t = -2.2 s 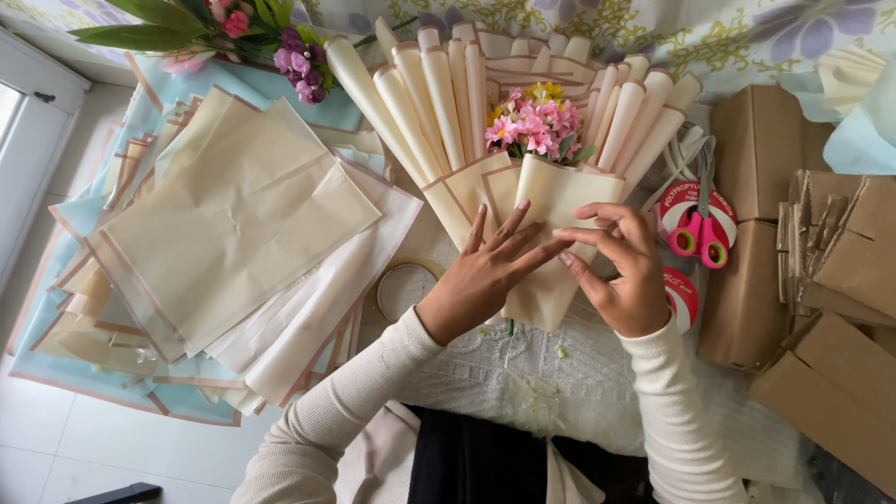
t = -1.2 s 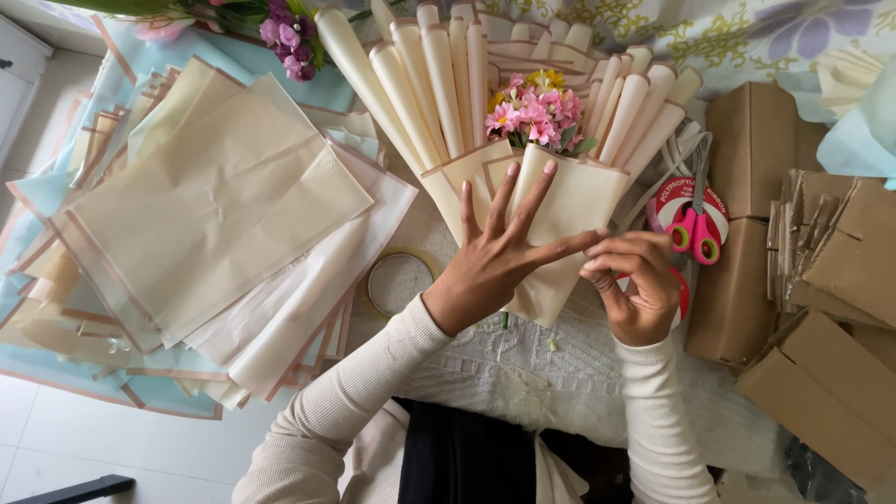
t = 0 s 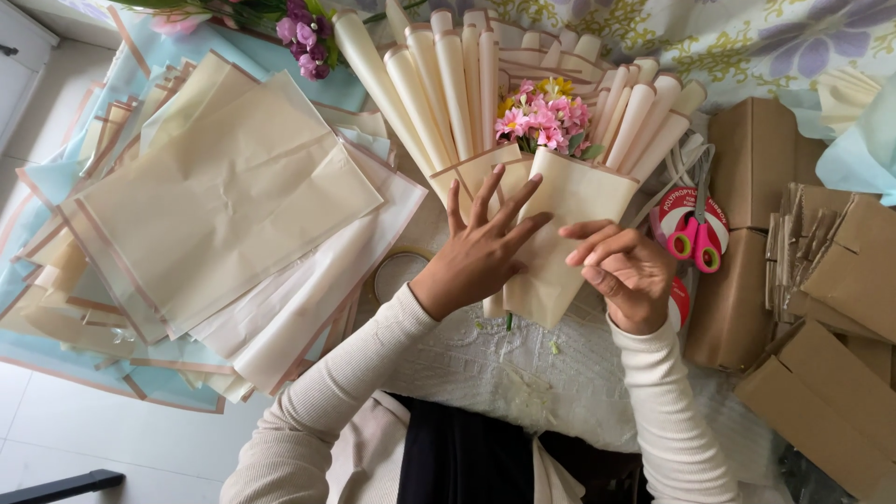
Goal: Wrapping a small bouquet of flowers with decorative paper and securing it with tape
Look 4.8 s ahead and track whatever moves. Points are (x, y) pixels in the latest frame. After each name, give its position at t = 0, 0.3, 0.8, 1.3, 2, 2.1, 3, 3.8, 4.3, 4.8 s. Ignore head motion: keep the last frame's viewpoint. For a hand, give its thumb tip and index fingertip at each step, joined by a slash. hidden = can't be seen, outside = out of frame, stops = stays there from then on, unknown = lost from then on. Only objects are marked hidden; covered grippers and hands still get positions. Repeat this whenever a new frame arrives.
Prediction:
left hand: (515, 272)/(547, 219) (520, 279)/(532, 224) (524, 300)/(533, 222) stops
right hand: (585, 265)/(588, 265) (535, 259)/(548, 251) (516, 271)/(531, 242) (521, 270)/(539, 252) (523, 265)/(526, 247) (523, 263)/(527, 246) (519, 268)/(523, 252) (518, 278)/(526, 256) (516, 277)/(517, 251) (514, 272)/(523, 252)

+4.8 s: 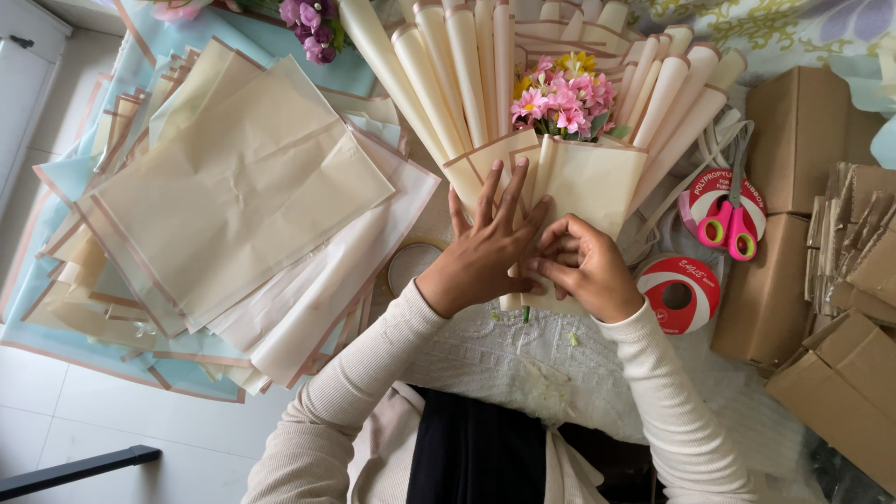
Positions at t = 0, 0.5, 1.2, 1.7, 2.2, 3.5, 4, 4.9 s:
cream wrapping paper sheet: (581, 214) (582, 215) (582, 214) (580, 215) (578, 224) (577, 208) (575, 204) (470, 219)
roll of clear tape: (417, 270) (417, 270) (417, 270) (417, 270) (417, 270) (417, 270) (417, 270) (500, 240)
left hand: (534, 294)/(546, 205) (530, 288)/(545, 205) (530, 288)/(548, 203) (535, 294)/(549, 201) (545, 300)/(554, 202) (569, 291)/(613, 218) (559, 293)/(615, 218) (436, 307)/(428, 297)
right hand: (529, 264)/(539, 243) (524, 272)/(539, 241) (528, 251)/(547, 205) (541, 228)/(550, 199) (581, 205)/(609, 187) (619, 222)/(629, 195) (620, 217)/(627, 186) (670, 313)/(677, 325)

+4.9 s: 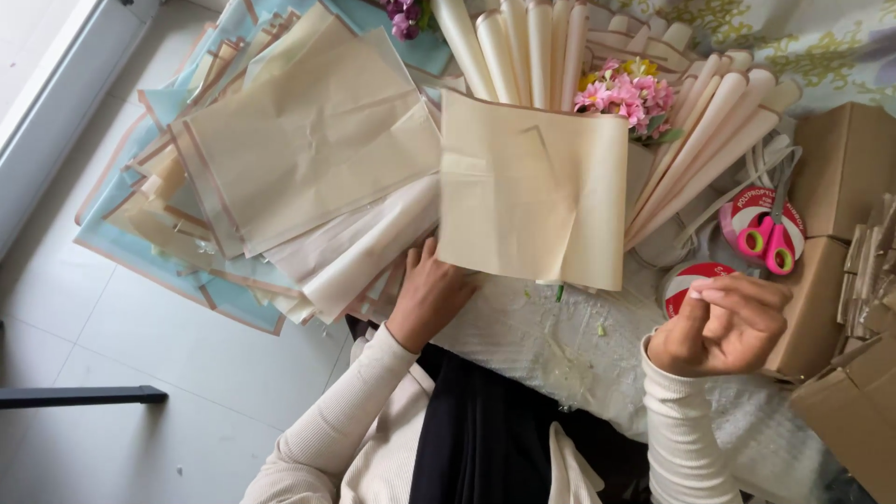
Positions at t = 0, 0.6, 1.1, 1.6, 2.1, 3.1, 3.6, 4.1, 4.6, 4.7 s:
roll of clear tape: (545, 219) (637, 192) (702, 145) (695, 137) (712, 149) (707, 163) (687, 165) (695, 153) (674, 154) (690, 156)
left hand: (469, 282)/(463, 271) (618, 245)/(627, 222) (666, 182)/(708, 171) (710, 133)/(734, 143) (710, 154)/(743, 150) (707, 171)/(740, 166) (690, 155)/(709, 163) (706, 128)/(720, 139) (741, 148)/(730, 35) (726, 219)/(746, 51)
right hand: (707, 292)/(714, 300) (692, 214)/(690, 139) (665, 184)/(819, 55) (643, 163)/(786, 67) (643, 174)/(831, 65) (667, 167)/(786, 116) (678, 176)/(709, 133) (642, 187)/(756, 101) (724, 156)/(754, 137) (725, 158)/(771, 141)

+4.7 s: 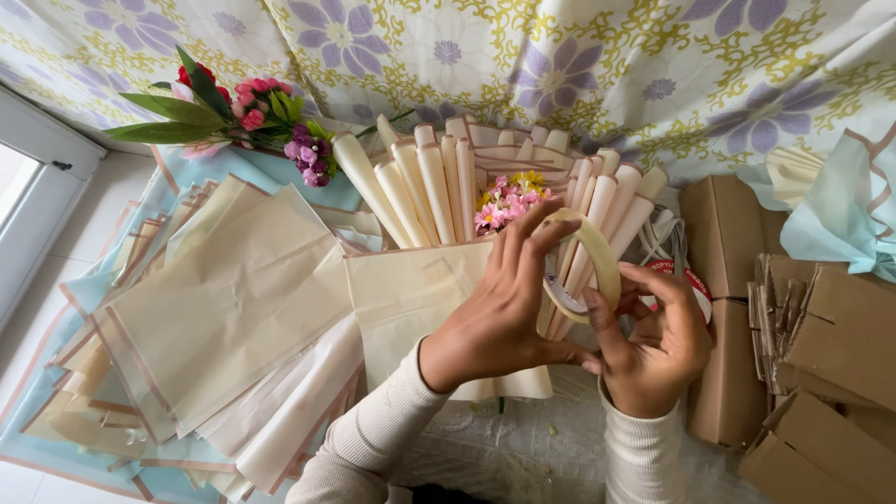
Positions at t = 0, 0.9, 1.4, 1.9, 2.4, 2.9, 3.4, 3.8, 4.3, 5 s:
roll of clear tape: (578, 267) (571, 246) (569, 245) (572, 250) (569, 248) (573, 260) (576, 321) (579, 322) (580, 334) (586, 349)
left hand: (598, 357)/(572, 216) (537, 279)/(594, 233) (539, 283)/(595, 231) (540, 274)/(601, 241) (539, 272)/(597, 240) (559, 305)/(602, 244) (598, 384)/(582, 268) (601, 389)/(587, 269) (591, 398)/(625, 278) (573, 418)/(632, 312)
right hand: (591, 289)/(625, 270) (606, 284)/(626, 270) (615, 287)/(634, 269) (617, 283)/(624, 283) (626, 280)/(630, 276) (629, 273)/(624, 281) (615, 274)/(614, 275) (635, 275)/(655, 260) (643, 279)/(672, 264) (635, 312)/(616, 300)

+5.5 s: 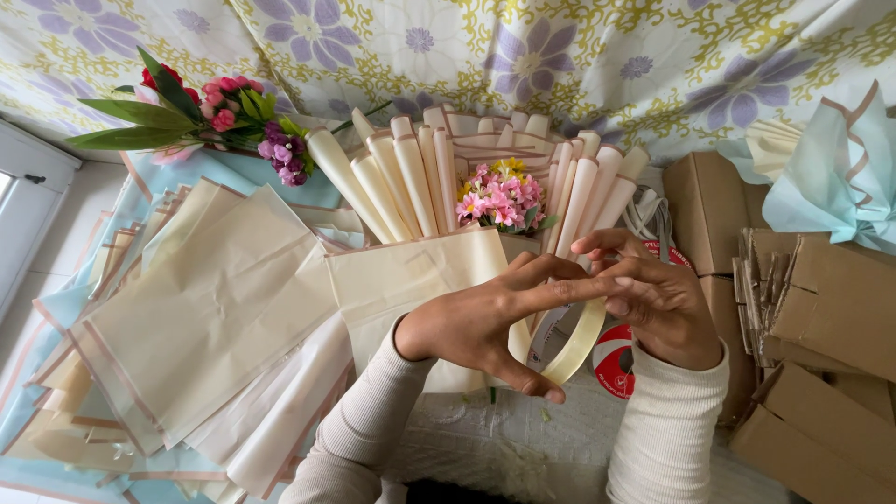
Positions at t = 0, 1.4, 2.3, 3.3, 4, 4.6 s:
roll of clear tape: (567, 333) (562, 315) (563, 319) (562, 315) (551, 330) (559, 321)
left hand: (556, 404)/(611, 285) (571, 386)/(573, 236) (574, 388)/(578, 258) (573, 391)/(572, 263) (561, 408)/(581, 279) (569, 390)/(598, 272)
right hand: (610, 302)/(593, 285) (638, 264)/(620, 257) (601, 292)/(594, 289) (595, 287)/(594, 283) (606, 293)/(601, 288) (621, 297)/(603, 272)

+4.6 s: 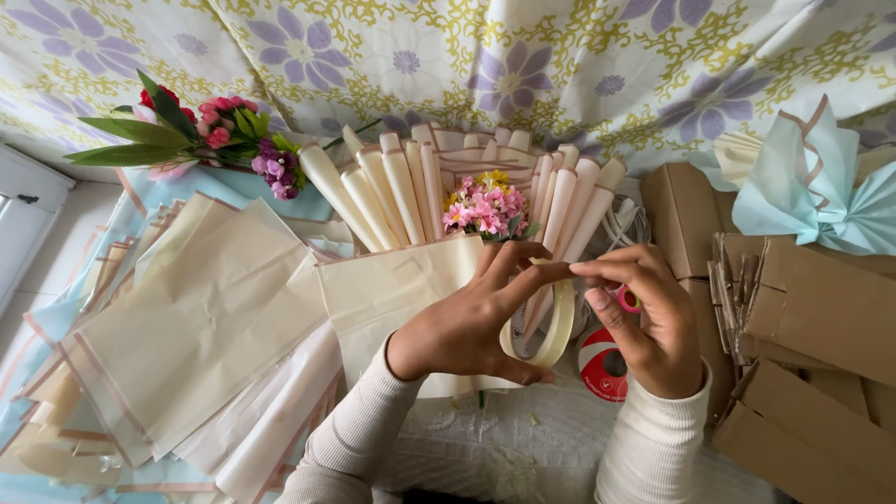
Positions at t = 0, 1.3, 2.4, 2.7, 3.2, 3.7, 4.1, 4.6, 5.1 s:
roll of clear tape: (539, 316) (515, 355) (517, 350) (515, 371) (518, 374) (491, 367) (481, 365) (456, 337) hidden
pink-handled scissors: (630, 297) (630, 297) (636, 283) (636, 283) (640, 283) (624, 326) (575, 337) (558, 327) (567, 340)
left hand: (550, 384)/(574, 269) (552, 375)/(590, 287) (544, 369)/(570, 264) (539, 393)/(576, 286) (544, 385)/(567, 277) (523, 361)/(553, 272) (518, 350)/(556, 290) (496, 305)/(540, 279) (503, 325)/(544, 297)
right hand: (594, 291)/(579, 269) (640, 263)/(656, 248) (637, 309)/(649, 285) (644, 314)/(653, 294) (640, 310)/(660, 299) (646, 403)/(616, 306) (640, 413)/(570, 340) (601, 389)/(559, 334) (598, 392)/(571, 350)

